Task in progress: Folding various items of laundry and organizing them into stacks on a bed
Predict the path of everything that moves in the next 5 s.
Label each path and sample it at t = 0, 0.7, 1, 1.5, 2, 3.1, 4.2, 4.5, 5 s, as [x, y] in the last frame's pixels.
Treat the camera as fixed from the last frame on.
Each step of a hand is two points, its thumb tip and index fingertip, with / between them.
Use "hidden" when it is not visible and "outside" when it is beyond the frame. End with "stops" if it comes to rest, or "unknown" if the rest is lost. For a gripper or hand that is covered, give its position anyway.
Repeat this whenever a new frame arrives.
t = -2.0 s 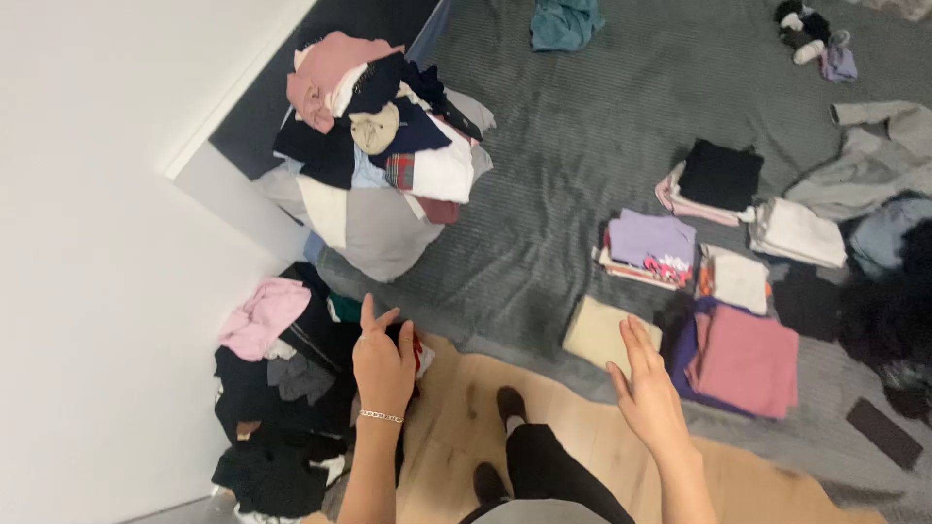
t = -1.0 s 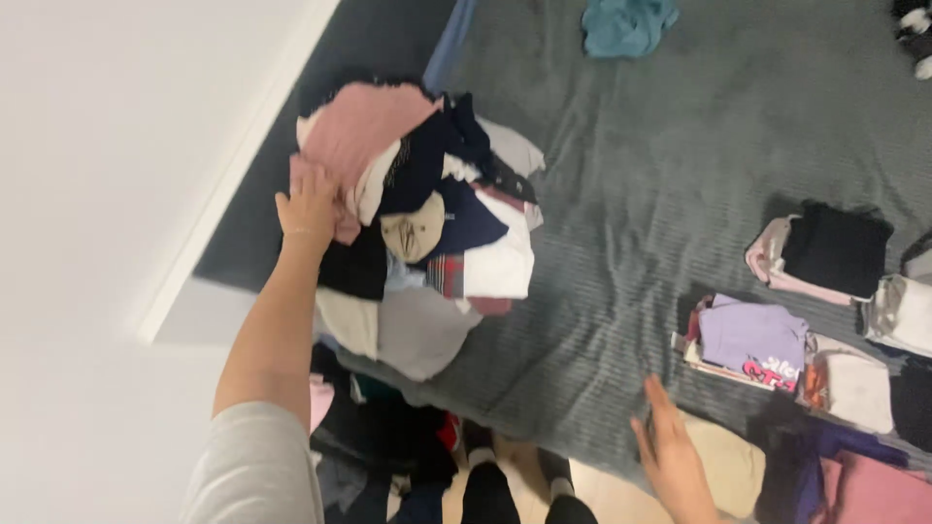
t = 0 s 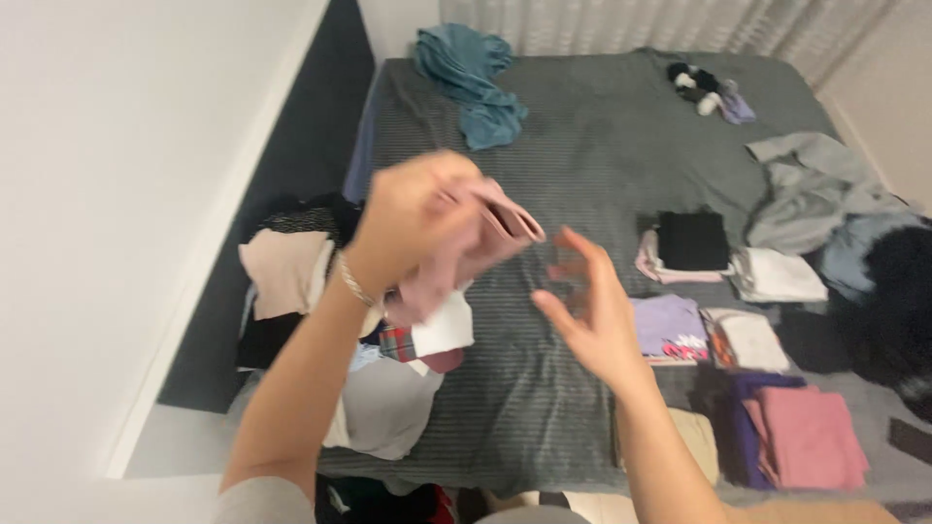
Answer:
dusty pink long-sleeve top: [463, 245] [612, 375] [610, 337] [595, 356] [604, 300] [551, 401] [554, 395] [556, 386] [548, 401]
left hand: [488, 199]/[482, 184] [599, 351]/[599, 347] [588, 358]/[564, 346] [534, 425]/[532, 402] [388, 355]/[390, 336] [388, 470]/[399, 472] [535, 447]/[538, 437] [520, 431]/[520, 421] [536, 461]/[518, 466]
right hand: [535, 295]/[567, 230] [604, 362]/[611, 341] [630, 323]/[634, 328] [647, 299]/[656, 307] [655, 274]/[658, 270] [530, 500]/[519, 478] [656, 455]/[651, 453] [576, 443]/[582, 428] [577, 467]/[595, 463]

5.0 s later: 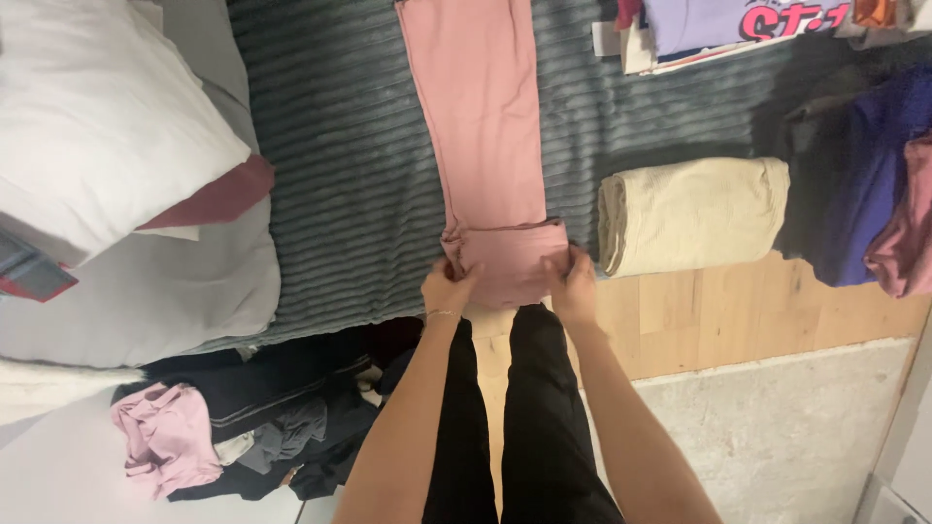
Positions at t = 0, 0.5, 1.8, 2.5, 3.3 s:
left hand: [482, 267]/[459, 272] [466, 258]/[471, 273] [440, 186]/[446, 216] [452, 187]/[432, 179] [427, 153]/[410, 151]
right hand: [543, 264]/[571, 248] [553, 249]/[551, 258] [537, 183]/[530, 198] [528, 175]/[536, 172] [541, 136]/[550, 123]

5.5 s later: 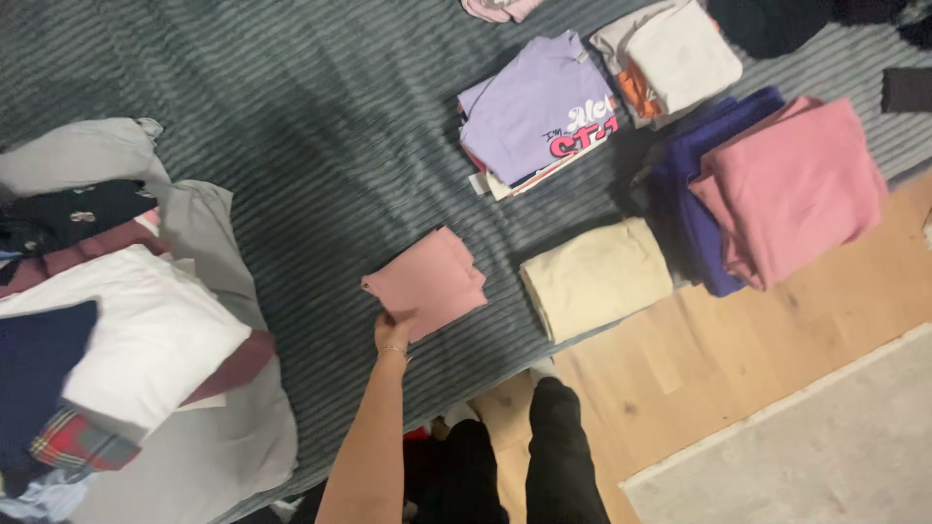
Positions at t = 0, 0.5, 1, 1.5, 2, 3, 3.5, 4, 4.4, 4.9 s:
dusty pink long-sleeve top: [427, 282] [430, 280] [423, 277] [520, 162] outside outside outside stops
left hand: [431, 304]/[404, 302] [419, 282]/[398, 298] [408, 285]/[401, 296] [421, 210]/[429, 213] [437, 229]/[437, 232] [443, 237]/[437, 236] [437, 223]/[450, 223] [144, 407]/[92, 378] outside outside
right hand: [637, 502]/[667, 503] [470, 322]/[472, 321] [420, 284]/[446, 285] [531, 185]/[533, 178] outside outside [414, 127]/[412, 93] [372, 344]/[378, 313] [389, 378]/[384, 355] [391, 428]/[388, 402]

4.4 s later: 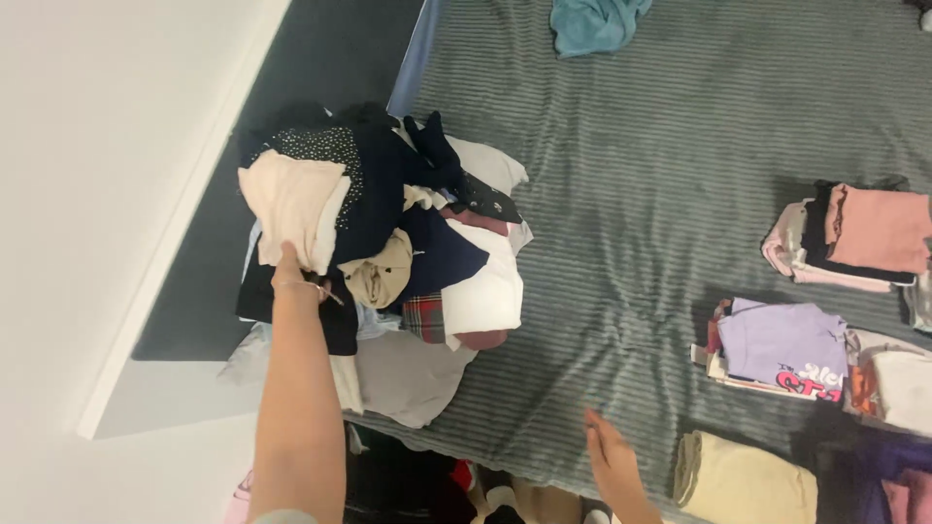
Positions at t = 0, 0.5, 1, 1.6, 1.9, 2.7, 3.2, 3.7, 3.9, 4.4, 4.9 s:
pale pink camisole: [290, 204] [288, 202] [287, 195] [667, 472] outside outside outside outside outside outside [666, 325]
left hand: [290, 240]/[288, 264] [294, 244]/[296, 254] [274, 217]/[270, 216] [559, 395]/[577, 370] [636, 510]/[680, 517] [605, 488]/[607, 452] outside/[679, 520] outside/[596, 519] outside/[561, 514] [594, 470]/[596, 480] [604, 354]/[588, 353]
right hand: [591, 431]/[586, 413] [578, 463]/[572, 445] [633, 507]/[621, 491] [665, 469]/[695, 428] outside/[762, 473] outside outside/[677, 510] outside outside [671, 523]/[672, 516] [686, 385]/[673, 392]

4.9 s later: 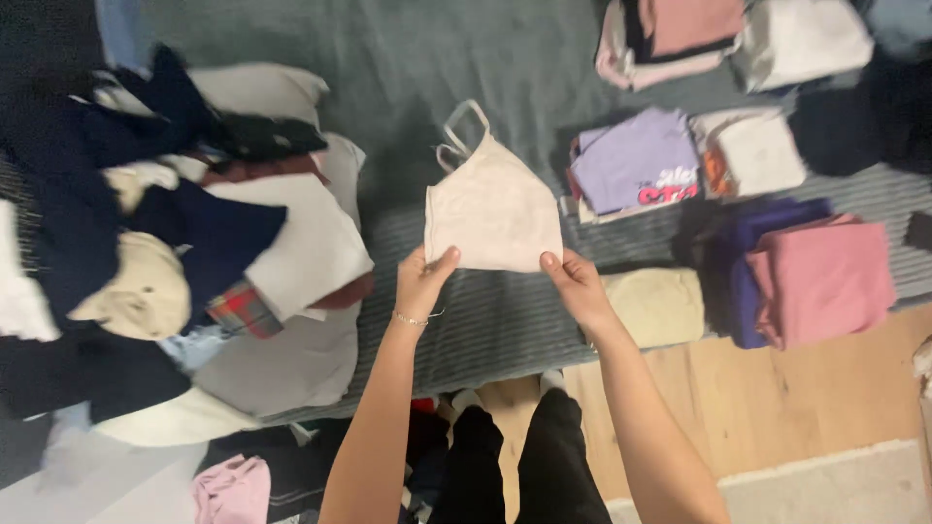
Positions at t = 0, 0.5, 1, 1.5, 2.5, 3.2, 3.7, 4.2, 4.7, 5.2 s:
pale pink camisole: [492, 211] [498, 278] [498, 335] [505, 308] [712, 224] [759, 150] [786, 141] [727, 164] stops
white shirt with black sleeves: [20, 284] [20, 284] [20, 284] [20, 284] [20, 284] [20, 284] [20, 284] [20, 284] outside [77, 378]
left hand: [465, 260]/[453, 263] [474, 325]/[463, 332] [459, 376]/[449, 394] [473, 292]/[460, 293] [547, 343]/[546, 341] [585, 363]/[584, 362] [570, 353]/[566, 349] [452, 307]/[453, 288] [57, 290]/outside [54, 417]/[77, 385]
right hand: [546, 257]/[538, 269] [524, 332]/[525, 332] [535, 399]/[534, 403] [550, 307]/[554, 304] [676, 252]/[684, 242] [737, 174]/[744, 175] [709, 185]/[706, 157] [537, 273]/[534, 247] [433, 326]/[426, 317] [424, 360]/[413, 349]

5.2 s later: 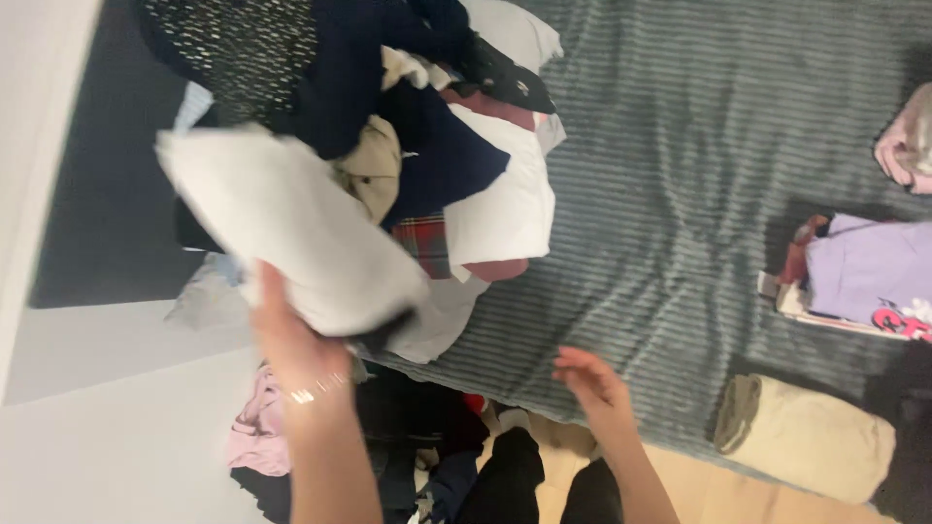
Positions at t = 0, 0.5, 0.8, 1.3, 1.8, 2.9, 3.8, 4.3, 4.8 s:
white shirt with black sleeves: [291, 233] [604, 369] [692, 377] [647, 374] [644, 384] [690, 487] [927, 292] [681, 344] [680, 352]
left hand: [267, 263]/[280, 239] [543, 360]/[556, 348] [597, 393]/[581, 362] [608, 408]/[593, 392] [566, 395]/[543, 362] [577, 452]/[613, 434] [509, 191]/[554, 151] [467, 357]/[480, 351] [442, 362]/[454, 363]
right hand: [573, 372]/[561, 354] [642, 394]/[645, 366] [647, 422]/[652, 392] [637, 441]/[680, 403] [676, 422]/[682, 403] unknown

